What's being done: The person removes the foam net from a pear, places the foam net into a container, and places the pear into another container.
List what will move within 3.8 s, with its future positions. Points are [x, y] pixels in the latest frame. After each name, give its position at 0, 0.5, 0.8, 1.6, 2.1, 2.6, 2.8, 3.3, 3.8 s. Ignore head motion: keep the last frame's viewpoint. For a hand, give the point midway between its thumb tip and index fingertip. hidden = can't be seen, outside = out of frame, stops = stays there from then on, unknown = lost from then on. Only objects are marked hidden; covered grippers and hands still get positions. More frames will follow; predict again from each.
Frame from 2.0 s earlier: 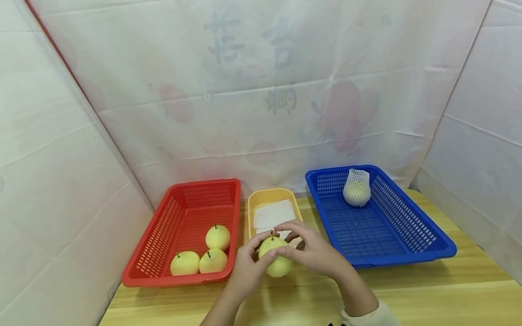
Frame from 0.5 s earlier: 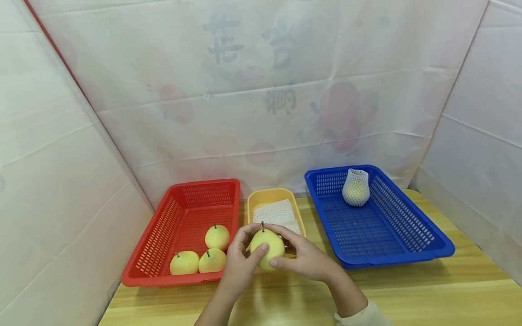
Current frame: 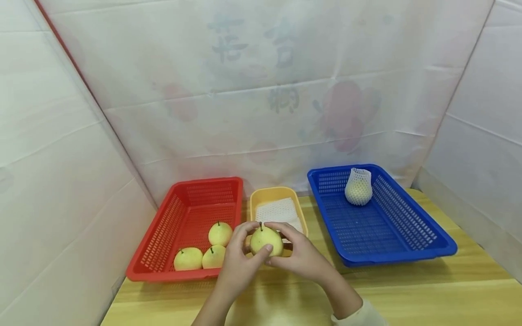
yellow pear: [266, 244] [253, 246] [237, 245] [194, 223] [192, 229] [194, 232] [194, 234] stops
left hand: [270, 236] [258, 241] [241, 238] [201, 220] [201, 225] [202, 230] [203, 232] [205, 230] [204, 226]
right hand: [267, 244] [254, 246] [236, 244] [197, 223] [197, 229] [198, 234] [200, 236] [204, 234] [214, 225]

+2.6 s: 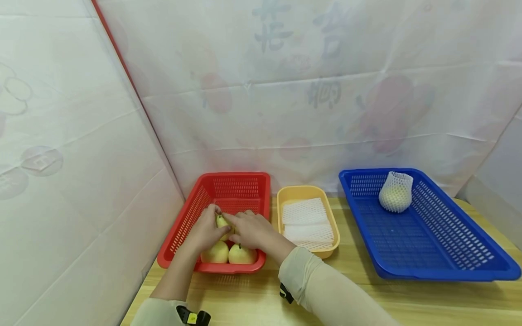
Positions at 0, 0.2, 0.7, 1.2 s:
right hand: [225, 228] [226, 231] [230, 229] [241, 221]

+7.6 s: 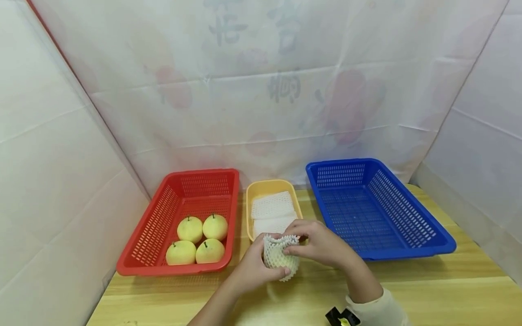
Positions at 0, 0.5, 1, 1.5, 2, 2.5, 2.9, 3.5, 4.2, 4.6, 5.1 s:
yellow pear: [281, 259] [283, 270] stops
white foam net: [281, 255] [282, 267] [283, 267] [283, 267] [282, 265] [281, 265] [281, 264] [280, 262] [277, 256] [277, 251] [278, 250]
left hand: [292, 257] [294, 269] [293, 268] [289, 259] [286, 258] [288, 261] [287, 261] [284, 255] [281, 256] [283, 259] [281, 254]
right hand: [285, 251] [284, 263] [284, 261] [286, 263] [288, 262] [288, 262] [289, 262] [287, 264] [287, 264] stops

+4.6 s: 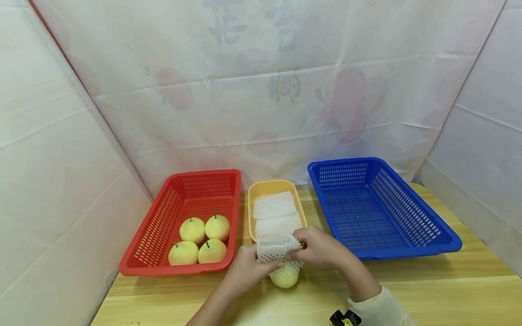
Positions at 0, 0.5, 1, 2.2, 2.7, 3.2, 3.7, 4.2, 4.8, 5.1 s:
white foam net: [279, 251] [280, 250] [281, 249] [273, 240] [271, 237] [270, 238] [273, 231] [279, 209] [277, 210] [276, 215]
left hand: [286, 259] [284, 254] [287, 258] [280, 247] [276, 243] [267, 237] [267, 235] [266, 215] [250, 206] [272, 217]
right hand: [291, 259] [291, 260] [292, 262] [285, 243] [283, 239] [283, 239] [287, 227] [300, 199] [298, 192] [294, 202]

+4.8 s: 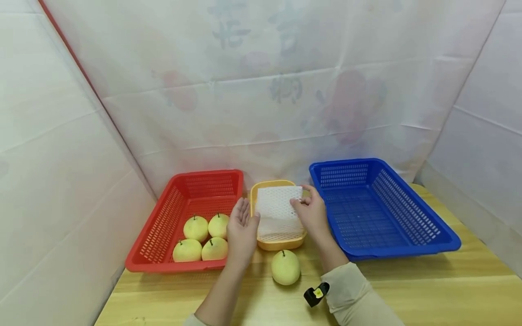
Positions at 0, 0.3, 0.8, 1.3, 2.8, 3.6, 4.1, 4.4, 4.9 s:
yellow pear: [285, 268] [285, 268] [285, 268] [285, 268] [285, 268] [287, 270] [287, 269] [289, 264] [295, 253]
left hand: [253, 205] [274, 216] [284, 227] [283, 230] [284, 231] [282, 231] [282, 234] [282, 234] [289, 236]
right hand: [300, 192] [296, 202] [294, 205] [293, 220] [288, 227] [283, 260] [284, 263] [287, 257] [292, 243]

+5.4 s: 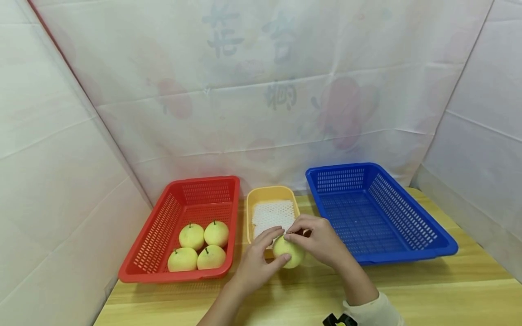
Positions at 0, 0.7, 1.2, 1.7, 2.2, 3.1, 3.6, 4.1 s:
yellow pear: [289, 251] [282, 243] [276, 236] [278, 232] [277, 234] [253, 227] [203, 206] [205, 206]
left hand: [291, 245] [287, 239] [275, 231] [275, 230] [274, 230] [259, 221] [210, 201] [210, 202]
right hand: [289, 240] [286, 231] [279, 235] [280, 233] [280, 233] [255, 227] [217, 229] [215, 253]

